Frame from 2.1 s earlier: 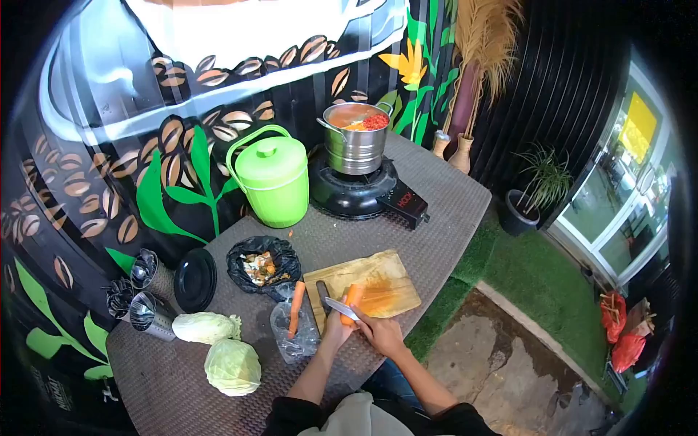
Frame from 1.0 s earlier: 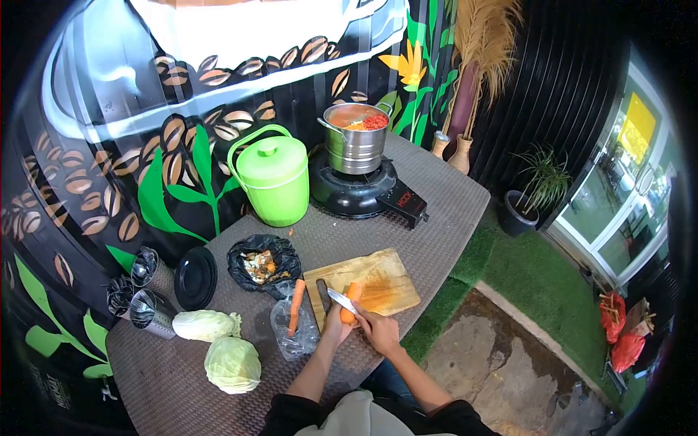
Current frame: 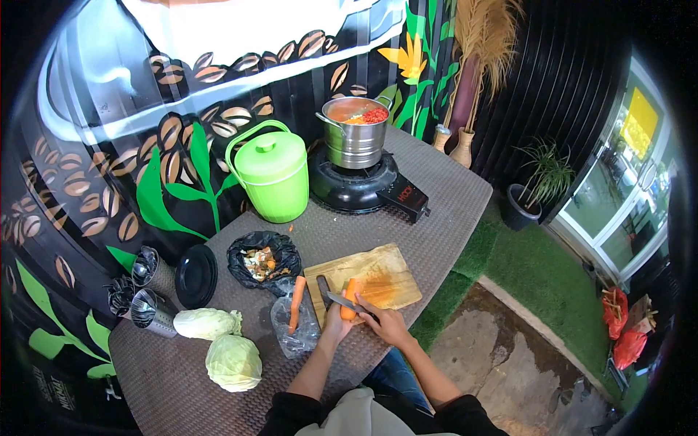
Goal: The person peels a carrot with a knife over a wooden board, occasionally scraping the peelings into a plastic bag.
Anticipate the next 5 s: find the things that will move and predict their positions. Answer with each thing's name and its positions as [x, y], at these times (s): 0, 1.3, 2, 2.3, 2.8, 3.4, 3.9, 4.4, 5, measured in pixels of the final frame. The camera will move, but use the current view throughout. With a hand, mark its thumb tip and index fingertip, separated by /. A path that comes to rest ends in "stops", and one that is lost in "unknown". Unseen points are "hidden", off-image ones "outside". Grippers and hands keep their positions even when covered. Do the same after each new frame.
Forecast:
kitchen knife with black handle: [351, 305] [354, 299] [351, 291] [354, 301] [354, 292] [352, 296] [350, 291] [350, 288] [356, 288]
right hand: [363, 315]/[360, 295] [362, 309]/[359, 293] [360, 305]/[358, 290] [364, 312]/[360, 294] [362, 306]/[360, 288] [360, 305]/[357, 289] [360, 303]/[358, 289] [362, 300]/[360, 283] [366, 298]/[363, 281]

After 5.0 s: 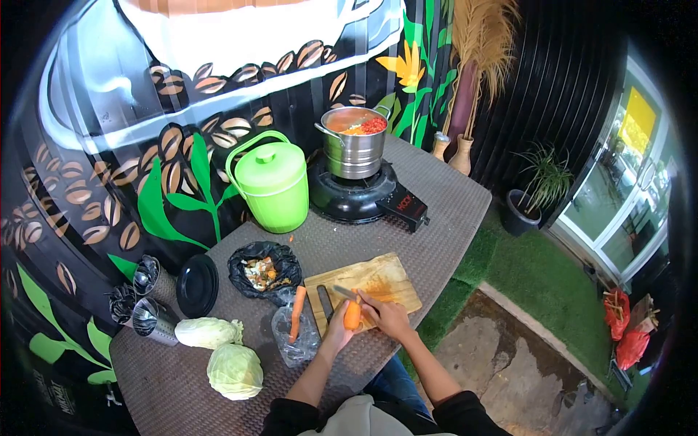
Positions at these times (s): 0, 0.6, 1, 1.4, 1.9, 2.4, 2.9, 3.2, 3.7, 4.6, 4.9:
kitchen knife with black handle: [356, 298] [355, 299] [353, 295] [358, 299] [354, 296] [368, 284] [355, 296] [355, 295] [357, 296] [351, 285] [307, 277]
right hand: [366, 307]/[363, 290] [362, 311]/[359, 296] [359, 309]/[357, 296] [366, 310]/[366, 292] [363, 307]/[359, 292] [373, 291]/[371, 285] [364, 306]/[362, 291] [364, 304]/[361, 291] [366, 304]/[359, 290] [359, 298]/[359, 286] [319, 284]/[316, 273]

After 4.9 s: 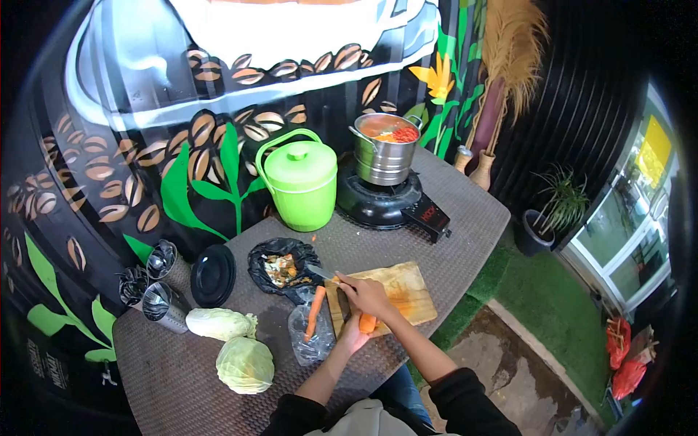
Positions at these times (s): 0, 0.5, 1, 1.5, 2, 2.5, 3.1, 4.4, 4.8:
kitchen knife with black handle: [332, 278] [282, 273] [282, 260] [346, 261] [379, 319] [372, 327] [370, 326] [371, 320] [373, 318]
right hand: [344, 285]/[341, 274] [296, 280]/[283, 273] [296, 270]/[297, 261] [352, 274]/[355, 259] [389, 330]/[388, 311] [381, 337]/[385, 313] [380, 335]/[376, 318] [383, 329]/[378, 313] [383, 329]/[378, 314]

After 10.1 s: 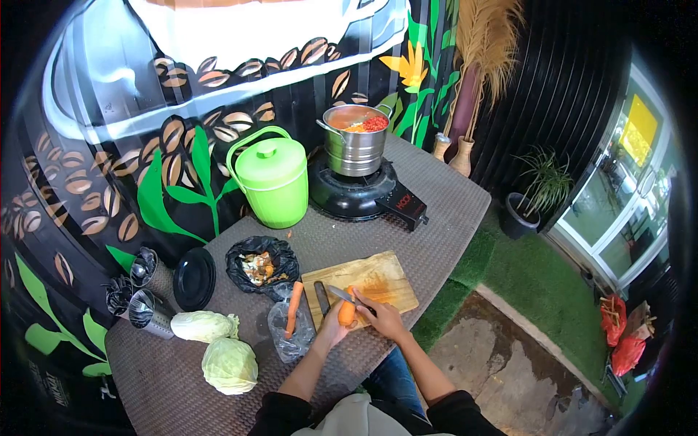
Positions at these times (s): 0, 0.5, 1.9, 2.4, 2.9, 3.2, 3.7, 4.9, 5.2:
kitchen knife with black handle: [351, 299] [348, 294] [298, 264] [255, 268] [261, 259] [306, 264] [361, 316] [350, 314] [353, 315]
right hand: [360, 310]/[357, 292] [356, 307]/[354, 292] [304, 269]/[297, 268] [257, 271]/[256, 265] [272, 269]/[268, 254] [316, 275]/[312, 263] [373, 328]/[371, 311] [363, 325]/[362, 304] [366, 324]/[362, 303]

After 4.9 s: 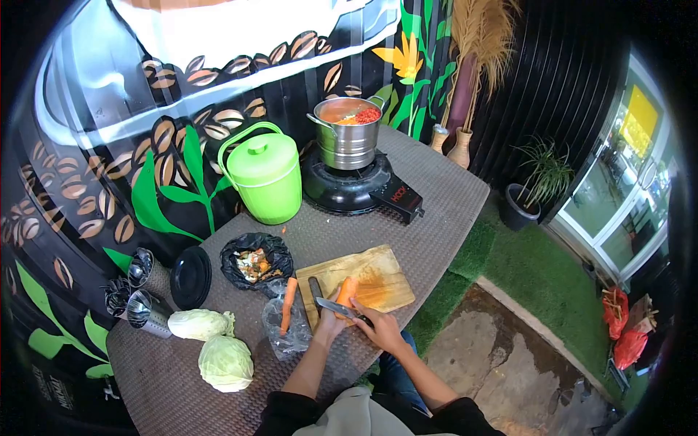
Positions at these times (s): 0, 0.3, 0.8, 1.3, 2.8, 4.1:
kitchen knife with black handle: [342, 311] [345, 311] [341, 307] [343, 309] [341, 300] [344, 295]

